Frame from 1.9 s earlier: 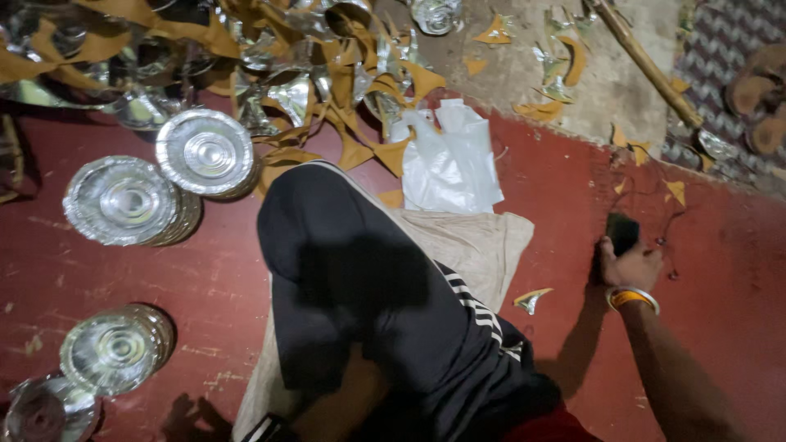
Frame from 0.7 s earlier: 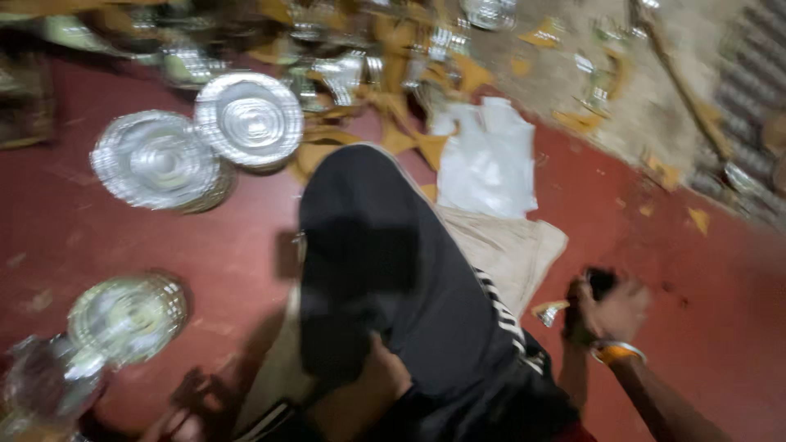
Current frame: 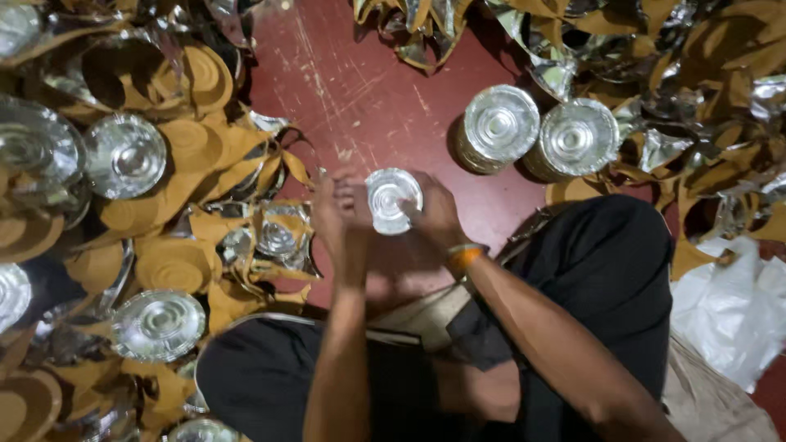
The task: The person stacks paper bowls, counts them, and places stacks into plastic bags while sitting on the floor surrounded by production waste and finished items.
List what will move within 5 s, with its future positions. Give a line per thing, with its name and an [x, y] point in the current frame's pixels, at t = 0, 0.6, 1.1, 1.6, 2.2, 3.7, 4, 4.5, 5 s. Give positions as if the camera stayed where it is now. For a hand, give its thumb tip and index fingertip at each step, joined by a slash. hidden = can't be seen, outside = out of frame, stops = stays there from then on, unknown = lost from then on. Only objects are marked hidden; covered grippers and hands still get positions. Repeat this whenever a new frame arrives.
stack of small foil paper bowls: [392, 201] [433, 210] [403, 201] [390, 199] [387, 197] [458, 255] [415, 252] stops
stack of small foil paper bowls: hidden hidden hidden hidden hidden [398, 195] [353, 180] stops
clear plastic bag: hidden hidden hidden hidden hidden hidden hidden [714, 263] [446, 237]
left hand: [356, 179]/[345, 169] [432, 229]/[385, 176] [386, 215]/[342, 173] [377, 217]/[322, 171] [376, 215]/[323, 170] [394, 207]/[351, 169] [392, 201]/[348, 180] [477, 243]/[481, 222] [418, 218]/[424, 216]
right hand: [394, 195]/[402, 167] [462, 189]/[460, 180] [420, 201]/[417, 199] [435, 218]/[420, 203] [438, 220]/[420, 192] [444, 232]/[441, 219] [597, 271]/[600, 252] [642, 264]/[663, 245] [454, 214]/[456, 207]

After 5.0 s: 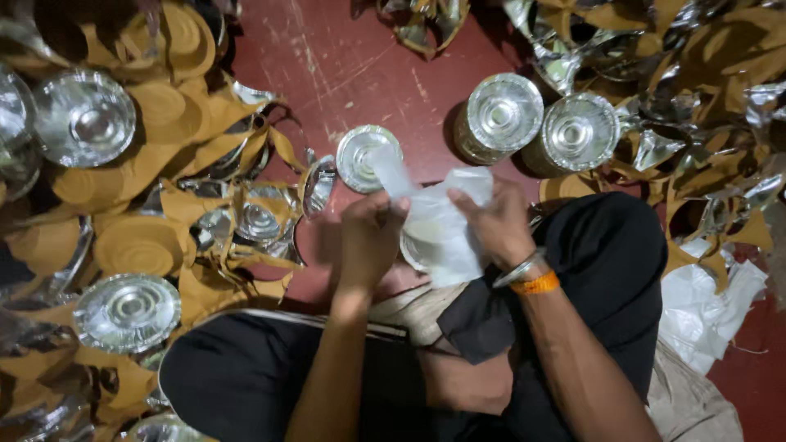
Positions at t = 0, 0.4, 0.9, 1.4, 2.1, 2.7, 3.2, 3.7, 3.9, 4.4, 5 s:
stack of small foil paper bowls: [420, 246] [420, 246] [420, 246] [420, 246] [378, 204] [396, 197] [407, 252] [397, 255] [393, 195] [416, 243] [479, 232]
clear plastic bag: [440, 221] [435, 208] [459, 234] [396, 224] [388, 211] [404, 199] [412, 246] [399, 248] [392, 199] [418, 228] [469, 225]
left hand: [412, 200]/[417, 197] [388, 191]/[392, 208] [416, 191]/[430, 204] [347, 175]/[361, 193] [336, 199]/[347, 212] [372, 186]/[375, 194] [421, 219]/[408, 204] [365, 191]/[358, 204] [376, 192]/[375, 199] [406, 193]/[397, 201] [423, 203]/[414, 188]
right hand: [448, 196]/[449, 189] [478, 184]/[481, 177] [707, 273]/[729, 264] [442, 183]/[420, 191] [422, 210]/[411, 168] [444, 214]/[435, 195] [437, 225]/[426, 217] [431, 221]/[416, 217] [429, 232]/[414, 229] [411, 221]/[413, 205] [495, 254]/[496, 215]

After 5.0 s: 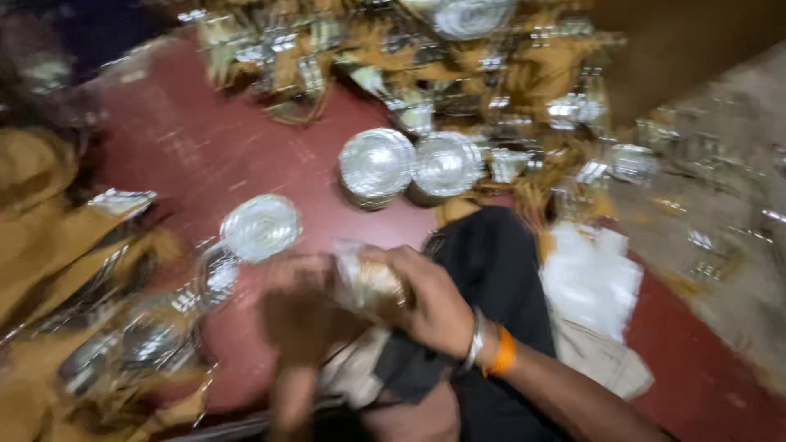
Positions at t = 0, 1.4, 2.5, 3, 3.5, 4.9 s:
stack of small foil paper bowls: [260, 228] [322, 258] [307, 274] [307, 276] [345, 247] [294, 214]
left hand: [315, 275]/[305, 263] [299, 297]/[259, 240] [270, 300]/[227, 261] [273, 296]/[227, 263] [288, 285]/[254, 253] [287, 343]/[290, 360]
right hand: [397, 298]/[385, 264] [342, 250]/[334, 252] [334, 277]/[306, 254] [337, 284]/[309, 260] [347, 241]/[350, 230] [312, 203]/[319, 192]

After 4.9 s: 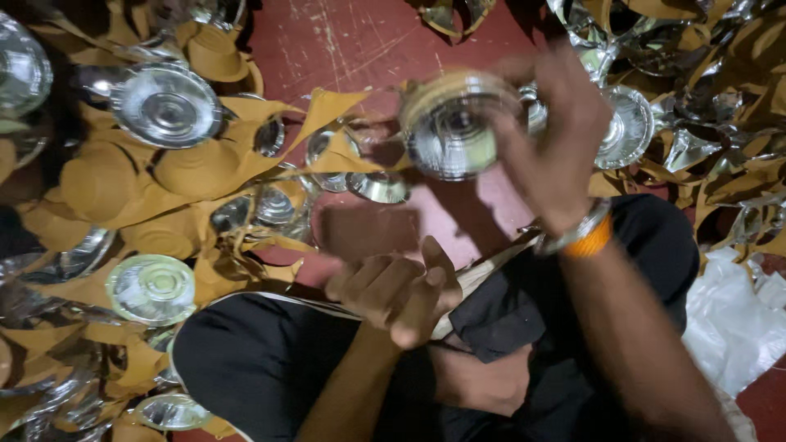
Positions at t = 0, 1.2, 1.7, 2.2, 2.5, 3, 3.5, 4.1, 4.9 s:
stack of small foil paper bowls: [458, 125] [494, 196] [462, 184] [498, 205] [501, 229] [484, 219] stops
clear plastic bag: hidden hidden hidden hidden outside [557, 247] [521, 228] [728, 273] [728, 320]
white plastic bag: hidden hidden hidden hidden [772, 332] [587, 244] [539, 244] [772, 350] [779, 324]
left hand: [429, 251]/[438, 268] [472, 197]/[459, 167] [448, 183]/[432, 153] [479, 200]/[480, 199] [502, 211]/[500, 183] [559, 237]/[567, 223] [488, 207]/[474, 225] [564, 221]/[544, 229] [592, 273]/[587, 260]
right hand: [490, 118]/[505, 107] [448, 197]/[414, 183] [451, 237]/[454, 231] [505, 256]/[503, 240] [752, 326]/outside [587, 298]/[584, 258] [547, 205]/[542, 201] outside outside

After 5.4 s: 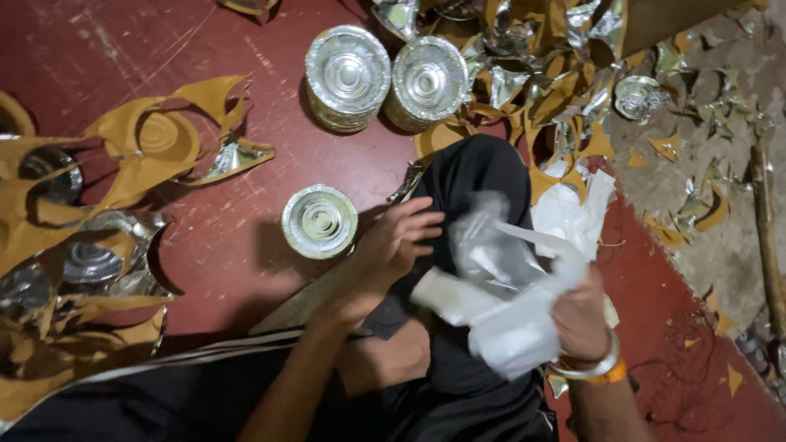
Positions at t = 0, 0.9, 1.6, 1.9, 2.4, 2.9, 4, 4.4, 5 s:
clear plastic bag: [489, 248] [403, 268] [396, 275] [387, 300] [343, 286] [300, 198] [281, 212] [278, 221] [267, 221]
white plastic bag: [522, 319] [552, 224] stops
wooden stick: [769, 239] [769, 239] hidden hidden hidden outside hidden [588, 8] outside
left hand: [416, 240]/[425, 201] [375, 239]/[376, 245] [400, 282]/[382, 276] [391, 302]/[373, 290] [338, 253]/[319, 244] [261, 155]/[242, 147] [258, 176]/[245, 181] [271, 180]/[260, 201] [251, 181]/[230, 202]
right hand: [544, 285]/[530, 250] [658, 218]/[669, 215] [413, 204]/[407, 180] [328, 324]/[300, 300] [300, 332]/[262, 296] [164, 224]/[93, 100] [172, 195]/[90, 135] [567, 208]/[591, 192] outside

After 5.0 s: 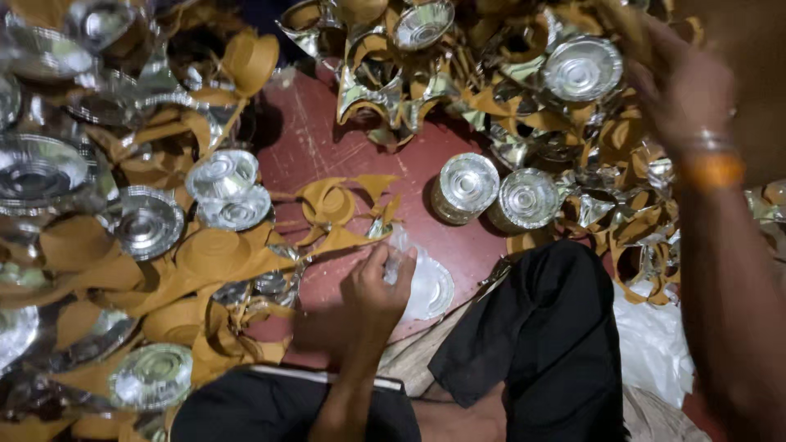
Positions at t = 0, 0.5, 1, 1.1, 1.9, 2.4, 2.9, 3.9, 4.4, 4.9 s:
stack of small foil paper bowls: [426, 290] [426, 290] [426, 290] [426, 290] [409, 287] [420, 286] [410, 262] [407, 274] [409, 293] [408, 288]
clear plastic bag: [419, 280] [416, 267] [404, 283] [398, 285] [407, 276] [419, 278] [411, 265] [404, 272] [403, 282] [406, 279]
wooden stick: [632, 34] [561, 216] stops
left hand: [415, 250]/[397, 263] [402, 241]/[393, 251] [370, 231]/[373, 245] [352, 231]/[360, 239] [392, 262]/[396, 282] [373, 259]/[381, 269] [388, 259]/[384, 262] [368, 252]/[364, 262] [396, 263]/[390, 263] [399, 260]/[393, 255]
right hand: [626, 65]/[641, 22] [530, 249]/[542, 212] [419, 263]/[414, 278] [419, 278]/[411, 279] [412, 282]/[417, 232] [451, 253]/[451, 248] [447, 273]/[440, 263] [441, 274]/[433, 271] [407, 266]/[395, 255] [409, 267]/[398, 267]

